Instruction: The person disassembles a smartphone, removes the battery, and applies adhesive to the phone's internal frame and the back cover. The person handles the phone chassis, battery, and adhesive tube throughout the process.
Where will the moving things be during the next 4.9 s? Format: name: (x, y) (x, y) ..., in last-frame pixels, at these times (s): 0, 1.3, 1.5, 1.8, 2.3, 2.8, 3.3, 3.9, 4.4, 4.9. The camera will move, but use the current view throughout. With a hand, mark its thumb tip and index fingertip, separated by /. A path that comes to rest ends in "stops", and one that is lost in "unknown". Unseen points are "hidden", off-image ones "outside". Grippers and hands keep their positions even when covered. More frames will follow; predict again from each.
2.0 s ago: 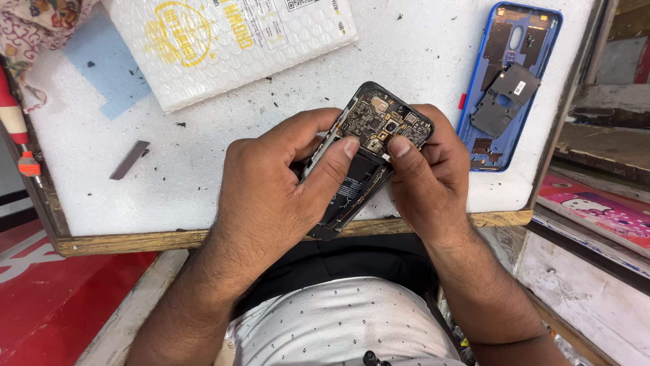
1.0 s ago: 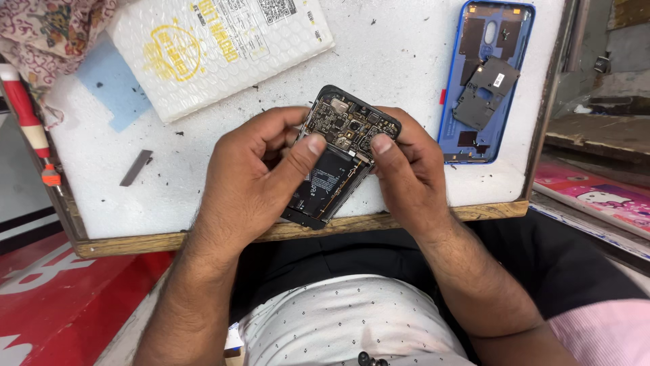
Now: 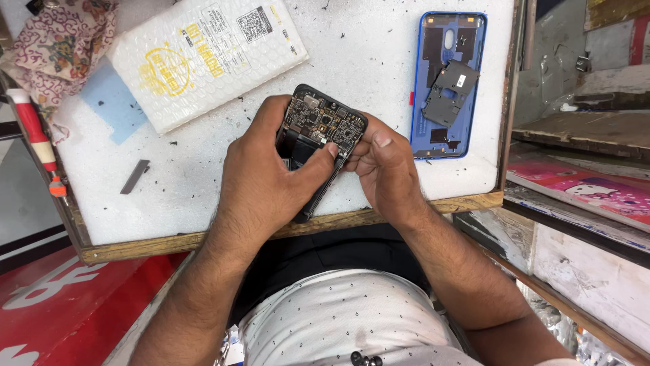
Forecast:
opened smartphone chassis: (313, 150) (318, 148) (310, 145) (312, 149) (312, 141) stops
left hand: (332, 151)/(307, 112) (324, 144)/(301, 100) (317, 142)/(292, 87) (319, 150)/(297, 95) (346, 145)/(305, 73) (347, 143)/(307, 70) (347, 142)/(307, 70) (342, 143)/(307, 73) (339, 143)/(307, 75) (340, 144)/(304, 79)
right hand: (383, 132)/(335, 121) (371, 128)/(334, 112) (355, 165)/(347, 93) (350, 154)/(338, 101) (348, 159)/(335, 101) (347, 159)/(335, 103) (348, 156)/(334, 100) (343, 158)/(328, 100) (342, 149)/(330, 97) (343, 155)/(329, 102)

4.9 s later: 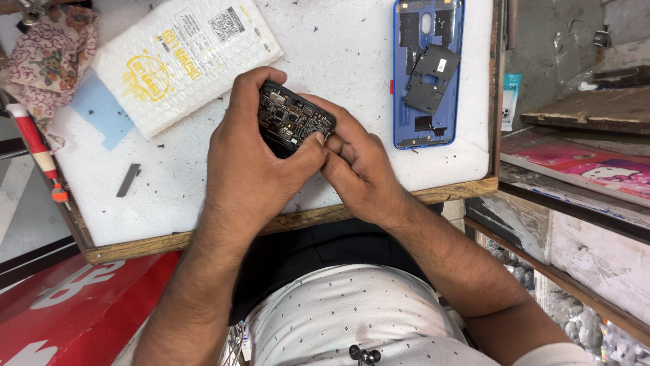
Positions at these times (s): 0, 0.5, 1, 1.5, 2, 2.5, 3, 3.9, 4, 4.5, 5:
opened smartphone chassis: (289, 132) (298, 139) (290, 155) (263, 157) stops
black motherboard cover plate: (432, 79) (435, 83) (438, 86) (422, 117) (433, 117) (435, 88) (439, 82) (398, 104) (358, 111) (185, 70) (178, 55)
left hand: (320, 139)/(280, 76) (308, 186)/(296, 115) (272, 164)/(278, 138) (189, 160)/(188, 156) (195, 157)/(205, 158) (185, 151)/(203, 154) (184, 154)/(198, 151) (337, 183)/(316, 145) (348, 177)/(325, 126) (209, 109)/(155, 68) (273, 170)/(282, 146)
right hand: (326, 149)/(308, 97) (340, 134)/(319, 94) (434, 111)/(464, 52) (448, 96)/(480, 30) (424, 131)/(444, 63) (436, 95)/(448, 93) (441, 101)/(455, 97) (410, 126)/(428, 103) (377, 138)/(391, 122) (328, 168)/(320, 149) (294, 227)/(282, 190)

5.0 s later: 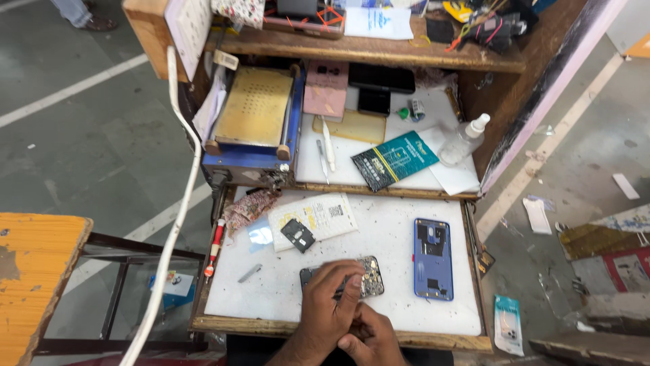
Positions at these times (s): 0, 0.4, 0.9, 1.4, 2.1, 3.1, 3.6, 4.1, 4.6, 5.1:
left hand: (358, 277)/(359, 272) (355, 284)/(351, 273) (324, 316)/(337, 277) (318, 297)/(318, 269) (321, 295)/(321, 271) (318, 294)/(322, 260) (332, 290)/(338, 256) (335, 301)/(335, 269) (324, 286)/(324, 269) (324, 288)/(323, 274)
right hand: (347, 342)/(339, 319) (342, 328)/(351, 325) (364, 304)/(366, 281) (362, 298)/(363, 281) (362, 289)/(363, 277) (375, 289)/(365, 281) (399, 283)/(391, 271) (420, 293)/(413, 280) (455, 243)/(452, 224) (461, 253)/(454, 235)

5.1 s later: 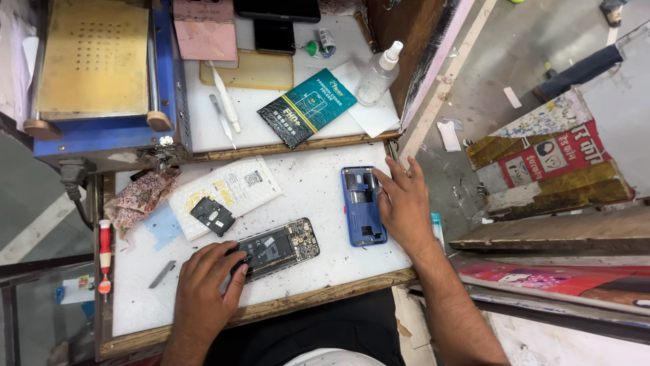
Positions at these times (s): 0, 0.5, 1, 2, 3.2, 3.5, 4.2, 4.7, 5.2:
black motherboard cover plate: (212, 216) (212, 216) (212, 216) (239, 244) (232, 260) (237, 259) (232, 250) (243, 248) (228, 213)
left hand: (244, 269)/(240, 254) (244, 268)/(242, 254) (243, 265)/(240, 252) (253, 263)/(234, 237) (246, 271)/(221, 246) (254, 272)/(222, 247) (247, 268)/(223, 241) (256, 270)/(237, 239) (243, 235)/(228, 205)
right hand: (384, 194)/(374, 177) (393, 212)/(374, 190) (399, 215)/(381, 203) (308, 273)/(295, 255) (371, 253)/(368, 249) (389, 220)/(389, 211) (308, 275)/(303, 250) (324, 267)/(317, 257) (389, 232)/(389, 221)

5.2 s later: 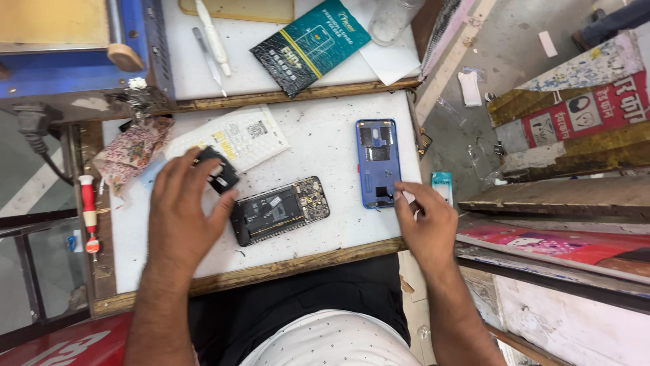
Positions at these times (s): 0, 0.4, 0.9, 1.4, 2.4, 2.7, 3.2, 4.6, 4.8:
black motherboard cover plate: (217, 170) (210, 156) (206, 157) (208, 153) (213, 198) (206, 193) (85, 242) (201, 179) (199, 177)
left hand: (235, 195)/(215, 161) (227, 181)/(210, 151) (228, 178)/(208, 148) (230, 176)/(208, 150) (230, 216)/(207, 189) (224, 212)/(196, 187) (107, 240)/(58, 239) (218, 197)/(196, 166) (218, 194)/(195, 164)
right hand: (398, 195)/(399, 183) (391, 174)/(396, 164) (388, 159)/(395, 156) (389, 158)/(399, 157) (395, 148)/(396, 132) (412, 181)/(421, 159) (411, 195)/(418, 174) (418, 110)/(425, 93) (408, 90)/(416, 78)

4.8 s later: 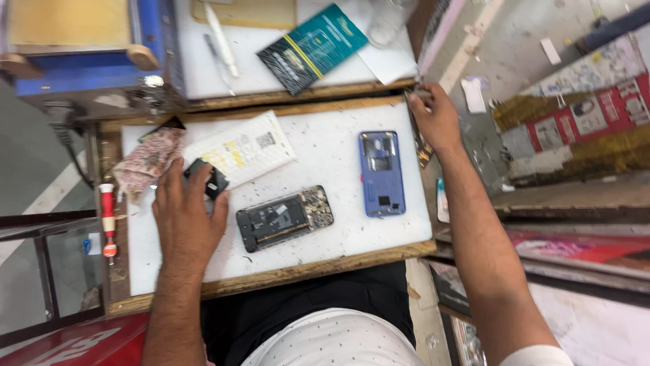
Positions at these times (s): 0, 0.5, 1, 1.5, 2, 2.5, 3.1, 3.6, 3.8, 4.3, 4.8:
black motherboard cover plate: (208, 179) (203, 178) (203, 178) (203, 178) (203, 178) (203, 178) (203, 178) (216, 185) (299, 207) (316, 207) (313, 207)
red and white screwdriver: (108, 222) (108, 222) (108, 222) (108, 222) (108, 222) (115, 215) (148, 223) (209, 196) (293, 234) (316, 231) (307, 222)
long thin metal rod: hidden (309, 101) (257, 102) (231, 136) (260, 149) stops
left hand: (227, 196)/(205, 166) (299, 169)/(284, 123) (105, 150)/(110, 130) (38, 185)/(40, 172) (104, 220)/(93, 212) (120, 226)/(102, 228) (169, 233)/(146, 219) (232, 207)/(210, 182) (303, 244)/(294, 212) (315, 241)/(314, 207) (297, 229)/(304, 201)
right hand: (413, 97)/(420, 86) (420, 98)/(422, 100) (416, 67)/(417, 64) (409, 88)/(411, 82) (437, 110)/(435, 96) (422, 182)/(417, 177) (383, 212)/(374, 212) (343, 243)/(332, 237) (351, 234)/(342, 220) (342, 237)/(330, 224) (324, 239)/(325, 229)

